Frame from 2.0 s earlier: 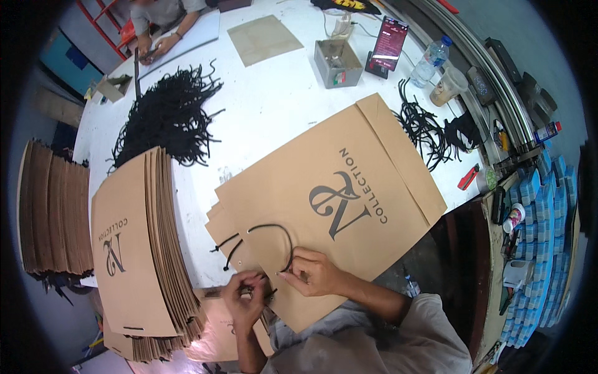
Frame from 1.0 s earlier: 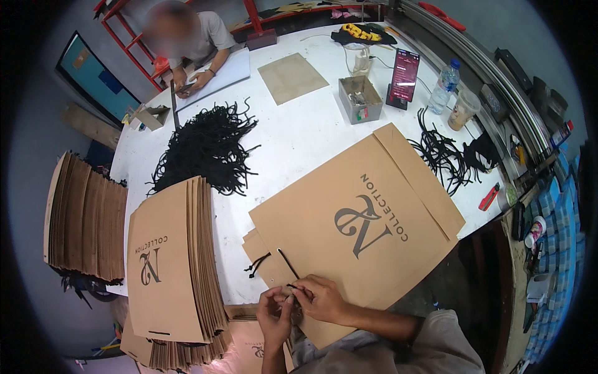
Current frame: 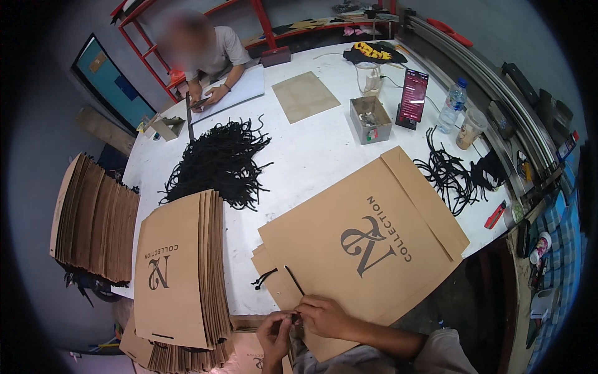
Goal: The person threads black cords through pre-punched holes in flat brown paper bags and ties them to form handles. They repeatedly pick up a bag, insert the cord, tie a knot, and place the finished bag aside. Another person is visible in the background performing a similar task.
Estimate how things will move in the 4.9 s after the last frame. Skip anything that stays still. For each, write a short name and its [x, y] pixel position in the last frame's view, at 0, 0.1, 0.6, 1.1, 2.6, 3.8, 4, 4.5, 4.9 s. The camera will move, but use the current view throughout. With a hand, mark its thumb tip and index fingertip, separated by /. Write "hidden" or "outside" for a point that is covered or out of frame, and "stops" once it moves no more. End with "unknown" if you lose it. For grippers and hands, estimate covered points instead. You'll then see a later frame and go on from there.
brown paper bag: [360, 248] [359, 249] [353, 255] [320, 281] [168, 278] [170, 271] stops
brown paper bag: hidden hidden hidden [418, 224] [418, 224] [357, 262] [359, 258] [369, 250] [363, 253]
black cord: [294, 280] [294, 280] [290, 294] [255, 333] [158, 336] stops
black cord: hidden hidden hidden hidden hidden [414, 241] [413, 247] [402, 251] [388, 253]
left hand: [289, 321]/[289, 321] [285, 331]/[285, 331] [257, 310]/[258, 306] [230, 324]/[233, 327] [179, 352]/[170, 345] [292, 312]/[267, 289] [294, 305]/[272, 281] [314, 293]/[297, 279] [312, 293]/[292, 281]
right hand: [303, 313]/[297, 308] [303, 313]/[296, 309] [363, 277]/[376, 249] [364, 285]/[373, 266] [475, 191]/[473, 192] [371, 283]/[370, 277] [368, 280]/[367, 273] [349, 277]/[347, 271] [334, 272]/[334, 270]

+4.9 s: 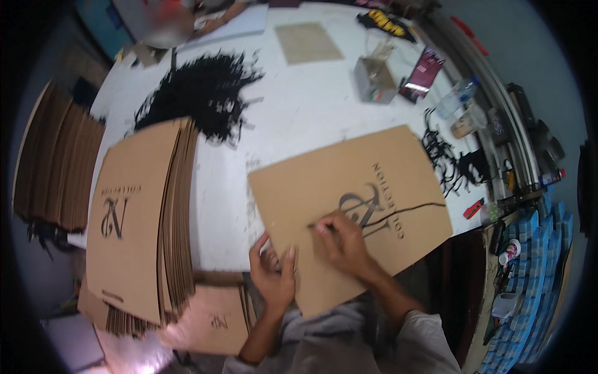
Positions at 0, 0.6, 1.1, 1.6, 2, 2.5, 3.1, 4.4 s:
brown paper bag: [350, 213] [351, 220] [349, 217] [358, 213] [365, 213] [361, 213] stops
black cord: [383, 218] [354, 225] [353, 226] [340, 229] [343, 229] [325, 235] [337, 235] [303, 249]
left hand: [292, 250]/[271, 233] [296, 254]/[275, 222] [274, 241]/[272, 226] [243, 241]/[240, 230] [241, 233]/[260, 220] [258, 241]/[250, 241] [268, 236]/[267, 229] [244, 244]/[233, 239]
right hand: [321, 229]/[321, 226] [293, 228]/[293, 223] [284, 232]/[285, 230] [278, 235]/[274, 225] [276, 252]/[272, 245] [270, 237]/[268, 233] [270, 228]/[268, 230] [353, 256]/[348, 250]

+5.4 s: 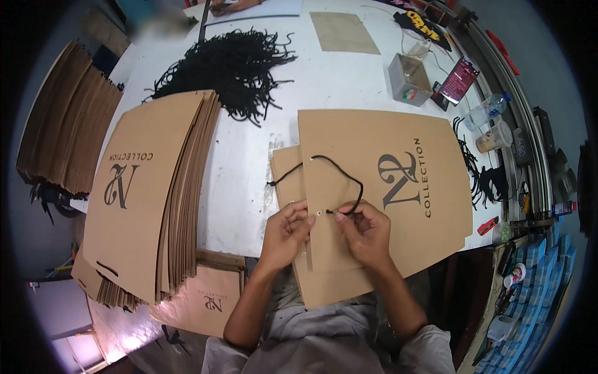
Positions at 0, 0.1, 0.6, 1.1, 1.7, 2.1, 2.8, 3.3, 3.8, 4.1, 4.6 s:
brown paper bag: [385, 185] [384, 185] [385, 187] [390, 192] [391, 192] [391, 186] [381, 193] [379, 194] [369, 193] [431, 134] [366, 214]
black cord: [344, 171] [343, 170] [335, 178] [317, 190] [312, 190] [298, 200] [294, 201] [284, 202] [278, 202] [265, 144] [290, 198]
left hand: [311, 220]/[312, 203] [306, 217]/[309, 202] [309, 227]/[310, 209] [267, 228]/[269, 219] [291, 245]/[287, 241] [302, 237]/[291, 211] [294, 242]/[297, 236] [270, 272]/[270, 270] [256, 243]/[256, 244] [208, 229]/[202, 212] [229, 214]/[230, 211]
right hand: [339, 214]/[339, 210] [335, 216]/[335, 212] [323, 222]/[326, 220] [324, 226]/[329, 213] [305, 254]/[301, 249] [299, 291]/[291, 287] [302, 234]/[299, 236] [293, 252]/[291, 242] [346, 157]/[355, 108] [472, 129]/[492, 113] [383, 288]/[391, 271]

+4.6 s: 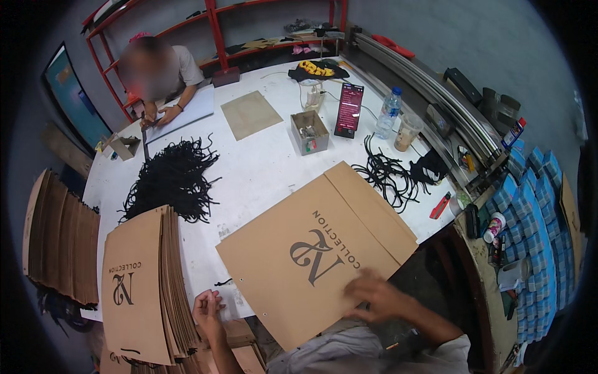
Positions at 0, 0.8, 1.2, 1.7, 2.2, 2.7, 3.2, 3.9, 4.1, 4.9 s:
brown paper bag: [313, 257] [314, 252] [320, 247] [325, 243] [324, 245] [320, 247] [322, 244] stops
black cord: hidden [408, 184] [353, 204] [330, 220] [326, 225] [311, 232] [316, 232] [319, 240] [315, 272] [320, 271]
left hand: [208, 293]/[210, 291] [251, 292]/[246, 293] [263, 289]/[257, 289] [275, 279]/[266, 270] [271, 273]/[263, 262] [277, 276]/[265, 260] [265, 268]/[262, 261] [235, 275]/[246, 264] [255, 282]/[242, 264] [251, 278]/[251, 274]
right hand: [350, 308]/[350, 293] [410, 183]/[411, 186] [348, 221]/[343, 217] [287, 255]/[288, 252] [285, 253]/[286, 252] [274, 259]/[276, 257] [270, 264]/[271, 262] [264, 287]/[256, 286] [255, 290]/[247, 290] [259, 274]/[258, 274]

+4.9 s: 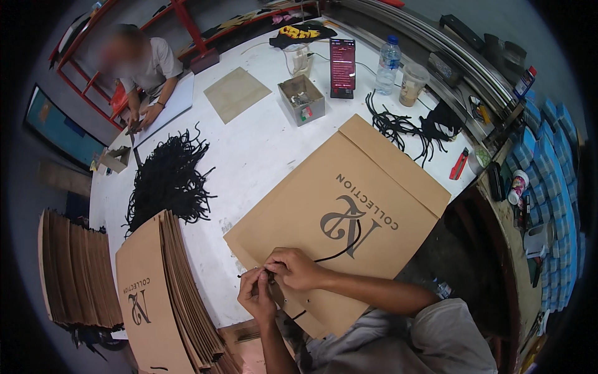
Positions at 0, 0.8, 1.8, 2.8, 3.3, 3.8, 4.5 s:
black cord: [336, 254] [311, 238] [305, 238] [282, 265] [277, 268] [277, 266] [281, 297]
left hand: [263, 273]/[262, 269] [304, 294]/[283, 282] [302, 297]/[291, 281] [287, 302]/[278, 304] [289, 300]/[286, 294] [282, 323]/[283, 322] [330, 342]/[327, 324]
right hand: [271, 268]/[270, 268] [367, 227]/[362, 219] [311, 287]/[306, 282] [292, 292]/[287, 284] [291, 292]/[290, 291] [294, 299]/[288, 294] [424, 201]/[424, 182]

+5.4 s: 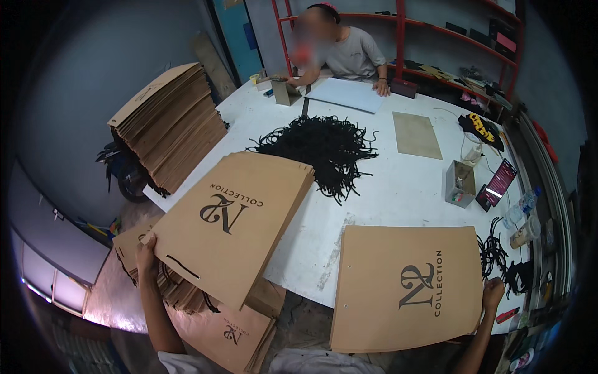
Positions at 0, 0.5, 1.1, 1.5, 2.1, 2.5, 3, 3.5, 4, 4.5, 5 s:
brown paper bag: [229, 224] [241, 204] stops
brown paper bag: [409, 285] [409, 285] [406, 284] [410, 285] [426, 281] stops
black cord: [183, 266] [185, 252] stops
black cord: hidden [473, 290] [434, 304] [436, 302] [440, 292] [430, 292] [421, 295] [421, 302] [424, 301] [420, 300] [407, 295]
left hand: [150, 233]/[155, 231] [144, 244]/[130, 236] [350, 295]/[336, 263] [357, 284]/[347, 258] [377, 265]/[375, 248] [377, 270]/[377, 250] [366, 270]/[370, 254] [365, 270]/[369, 254] [371, 268]/[377, 252] [369, 269]/[373, 252] [342, 271]/[343, 261]
right hand: [486, 283]/[490, 284] [476, 281]/[484, 271] [431, 291]/[429, 287] [395, 278]/[396, 276] [405, 259]/[406, 256] [389, 264]/[388, 260] [378, 269]/[381, 266] [377, 271]/[379, 267] [388, 267]/[389, 266] [379, 265]/[381, 265] [363, 275]/[364, 267]

